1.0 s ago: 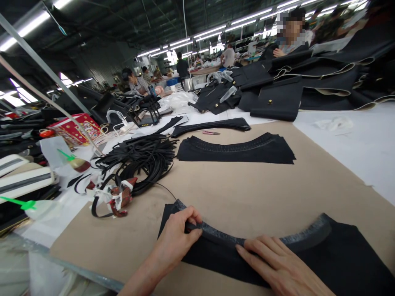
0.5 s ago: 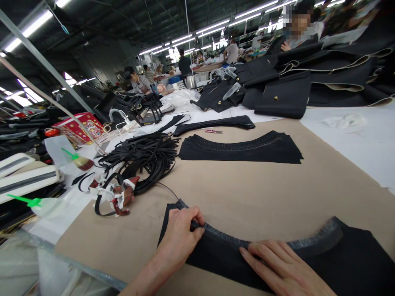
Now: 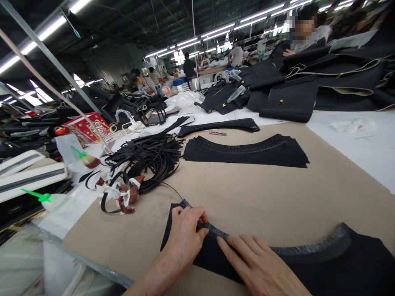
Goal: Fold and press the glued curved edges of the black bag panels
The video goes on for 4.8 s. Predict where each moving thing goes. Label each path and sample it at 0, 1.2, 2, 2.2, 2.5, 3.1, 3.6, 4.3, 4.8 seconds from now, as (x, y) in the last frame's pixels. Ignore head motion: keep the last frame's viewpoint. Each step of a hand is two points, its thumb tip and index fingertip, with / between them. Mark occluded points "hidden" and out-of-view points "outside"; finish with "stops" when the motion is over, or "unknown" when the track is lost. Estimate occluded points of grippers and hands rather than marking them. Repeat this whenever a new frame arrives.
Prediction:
curved black bag panel: (284, 270) (260, 260) (235, 251) (235, 251) (237, 253) (267, 272) (280, 276) (278, 275) (271, 271)
thin black strip: (173, 190) (168, 186) (168, 189) (168, 189) (168, 189) (170, 192) (163, 196) (171, 195) (171, 195)
left hand: (203, 231)/(206, 227) (191, 217)/(191, 205) (164, 198)/(174, 188) (173, 215)/(186, 208) (174, 223)/(189, 212) (178, 205)/(190, 200) (172, 196)/(183, 190) (181, 218)/(192, 215) (190, 210)/(195, 213)

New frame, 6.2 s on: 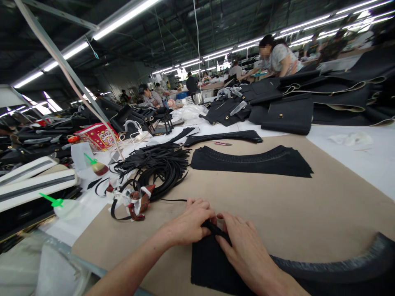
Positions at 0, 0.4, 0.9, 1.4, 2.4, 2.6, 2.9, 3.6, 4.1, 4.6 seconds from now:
curved black bag panel: (287, 278) (288, 280) (283, 277) (281, 278) (260, 268) (259, 268) (259, 267) (262, 268) (284, 277) (321, 294)
left hand: (210, 231)/(216, 228) (209, 226)/(216, 231) (208, 227)/(216, 230) (193, 233)/(211, 229) (191, 245)/(207, 231) (191, 245)/(207, 230) (189, 245)/(206, 230) (190, 245)/(206, 227) (192, 240)/(206, 232) (220, 243)/(233, 236)
right hand: (224, 236)/(216, 225) (228, 238)/(218, 237) (234, 248)/(215, 235) (230, 253)/(217, 233) (220, 239)/(204, 224) (219, 238)/(203, 224) (220, 236)/(203, 226) (221, 236)/(204, 226) (227, 231)/(212, 218) (243, 250)/(233, 241)

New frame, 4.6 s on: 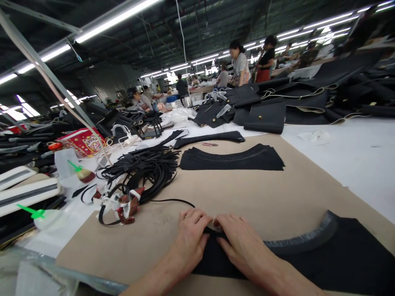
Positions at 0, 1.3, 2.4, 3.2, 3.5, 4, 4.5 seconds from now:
curved black bag panel: (281, 261) (283, 262) (287, 269) (285, 271) (274, 272) (272, 277) (275, 277)
left hand: (203, 233)/(215, 226) (206, 235)/(222, 232) (221, 249)/(239, 241) (241, 274)/(254, 251) (225, 271)/(243, 252) (240, 258)/(252, 254) (246, 281)/(259, 257)
right hand: (223, 237)/(215, 230) (239, 243)/(233, 248) (255, 249)/(253, 254) (265, 253)/(264, 260) (266, 255)/(267, 263) (269, 261)/(265, 261) (274, 261)/(277, 269)

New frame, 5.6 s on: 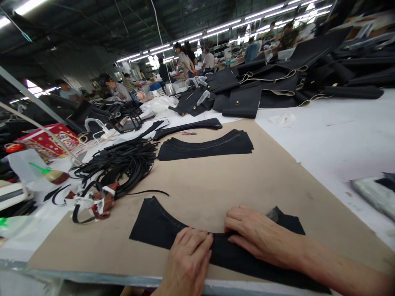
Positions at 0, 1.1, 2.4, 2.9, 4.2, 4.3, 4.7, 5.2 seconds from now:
left hand: (207, 250)/(217, 239) (219, 260)/(229, 239) (242, 245)/(251, 236) (252, 258)/(260, 241) (268, 248)/(279, 234) (268, 248)/(278, 231) (267, 246)/(280, 229) (267, 246)/(282, 231)
right hand: (232, 238)/(231, 239) (245, 241)/(247, 247) (264, 238)/(266, 244) (273, 238)/(273, 239) (291, 230)/(285, 233) (292, 231)/(282, 229) (294, 230)/(292, 234) (307, 229)/(297, 234)

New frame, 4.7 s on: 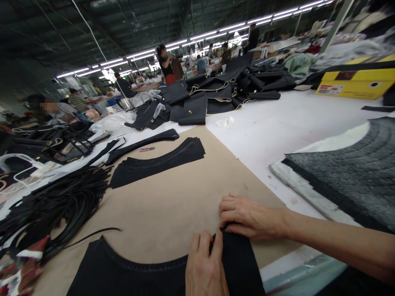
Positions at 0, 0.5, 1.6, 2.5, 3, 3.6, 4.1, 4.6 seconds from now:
curved black bag panel: (165, 281) (168, 279) (169, 273) (173, 281) (135, 291) (114, 290) (110, 294) outside
left hand: (211, 253)/(220, 229) (211, 252)/(223, 230) (216, 248)/(228, 222) (215, 238)/(215, 231) (119, 283)/(130, 261) (96, 287)/(107, 270) (67, 276)/(65, 258) outside/(75, 285)
right hand: (226, 228)/(225, 233) (235, 223)/(229, 231) (241, 214)/(230, 221) unknown

